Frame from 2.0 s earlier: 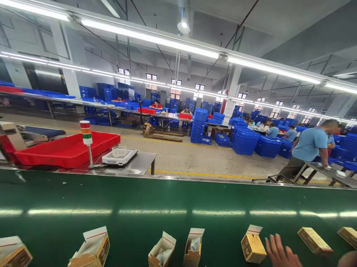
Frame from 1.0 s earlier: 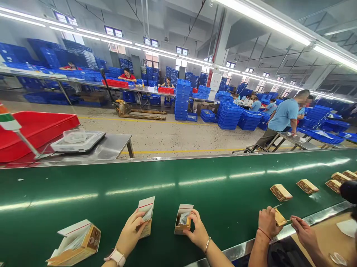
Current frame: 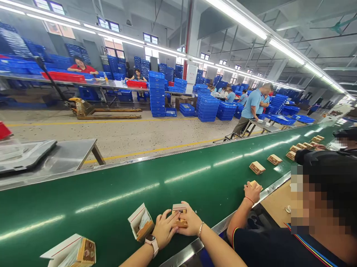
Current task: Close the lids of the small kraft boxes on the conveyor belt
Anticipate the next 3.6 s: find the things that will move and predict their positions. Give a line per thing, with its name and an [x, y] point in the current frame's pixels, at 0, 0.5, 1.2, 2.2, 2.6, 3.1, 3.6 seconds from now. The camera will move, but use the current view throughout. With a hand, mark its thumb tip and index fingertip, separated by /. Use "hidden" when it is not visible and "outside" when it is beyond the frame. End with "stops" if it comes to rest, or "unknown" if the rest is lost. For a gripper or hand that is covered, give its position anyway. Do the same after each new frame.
small kraft box: [180, 217] [188, 216] [200, 210] [225, 189] stops
small kraft box: [141, 223] [141, 223] [141, 223] [181, 202] [186, 203] [192, 200] [200, 195]
small kraft box: [73, 252] [73, 252] [73, 252] [73, 252] [73, 252] [73, 252] [164, 214]
left hand: [173, 227]/[179, 215] [184, 220]/[183, 213] [192, 211]/[191, 207] [175, 214]/[181, 206] [181, 206]/[179, 201] [188, 205]/[183, 202] [151, 240]/[147, 224]

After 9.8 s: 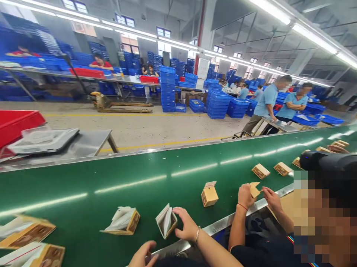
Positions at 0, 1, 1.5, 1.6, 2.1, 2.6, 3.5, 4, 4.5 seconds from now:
small kraft box: [166, 221] [179, 211] [189, 209] [194, 207] [198, 203] [266, 169] stops
small kraft box: [123, 222] [123, 222] [123, 222] [123, 222] [123, 222] [174, 201] [181, 198] [188, 197] [215, 189]
left hand: [157, 255]/[157, 249] [183, 225]/[183, 212] [186, 211]/[186, 213] [188, 210]/[185, 210] [193, 211]/[191, 211] [180, 219]/[167, 204] [180, 206]/[182, 204] [186, 200]/[185, 195] [189, 251]/[185, 250]
right hand: [177, 233]/[170, 214] [182, 221]/[183, 219] [188, 210]/[192, 210] [193, 207]/[196, 209] [201, 210]/[207, 205] [173, 216]/[185, 193] [185, 202]/[187, 206] [238, 182]/[233, 179] unknown

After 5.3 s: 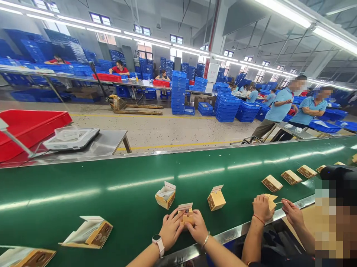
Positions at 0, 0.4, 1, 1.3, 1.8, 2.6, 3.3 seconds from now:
small kraft box: [186, 215] [193, 215] [201, 213] [205, 214] [234, 197] stops
small kraft box: [166, 196] [166, 196] [166, 196] [166, 196] [194, 189] [194, 216] [232, 202]
left hand: [180, 225]/[187, 216] [187, 221]/[185, 220] [196, 215]/[194, 211] [185, 209]/[179, 209] [188, 197]/[184, 182] [189, 218]/[193, 215] [187, 225]/[186, 230]
right hand: [184, 223]/[182, 219] [191, 215]/[196, 209] [192, 230]/[198, 218] [194, 228]/[200, 218] [193, 218]/[197, 207] [195, 214]/[194, 216] [202, 218]/[211, 210]

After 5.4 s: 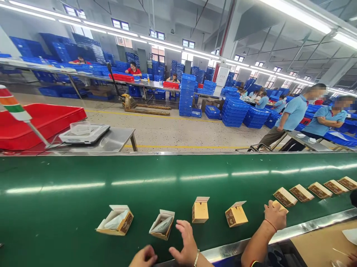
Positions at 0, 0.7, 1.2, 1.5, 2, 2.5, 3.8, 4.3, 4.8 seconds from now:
small kraft box: [162, 225] [176, 219] [184, 214] [189, 217] [199, 216] [231, 209] stops
small kraft box: [116, 221] [116, 221] [116, 221] [116, 221] [116, 221] [116, 221] [187, 210] [191, 205] [204, 211]
right hand: [172, 248]/[176, 227] [177, 236]/[178, 215] [179, 232]/[179, 226] [193, 218]/[193, 218] [201, 218]/[202, 212] [189, 237]/[195, 222] [181, 226]/[179, 219] [189, 218]/[189, 203] unknown

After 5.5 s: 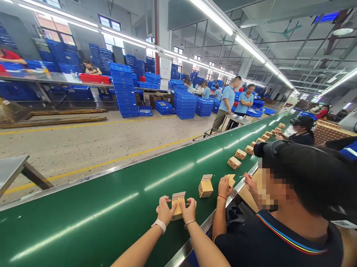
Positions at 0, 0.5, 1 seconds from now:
small kraft box: [178, 206] [186, 201] [197, 187]
left hand: [174, 203]/[169, 198] [180, 203]/[175, 200] outside
right hand: [181, 203]/[184, 201] [189, 201]/[194, 200] [144, 260]/[143, 242]

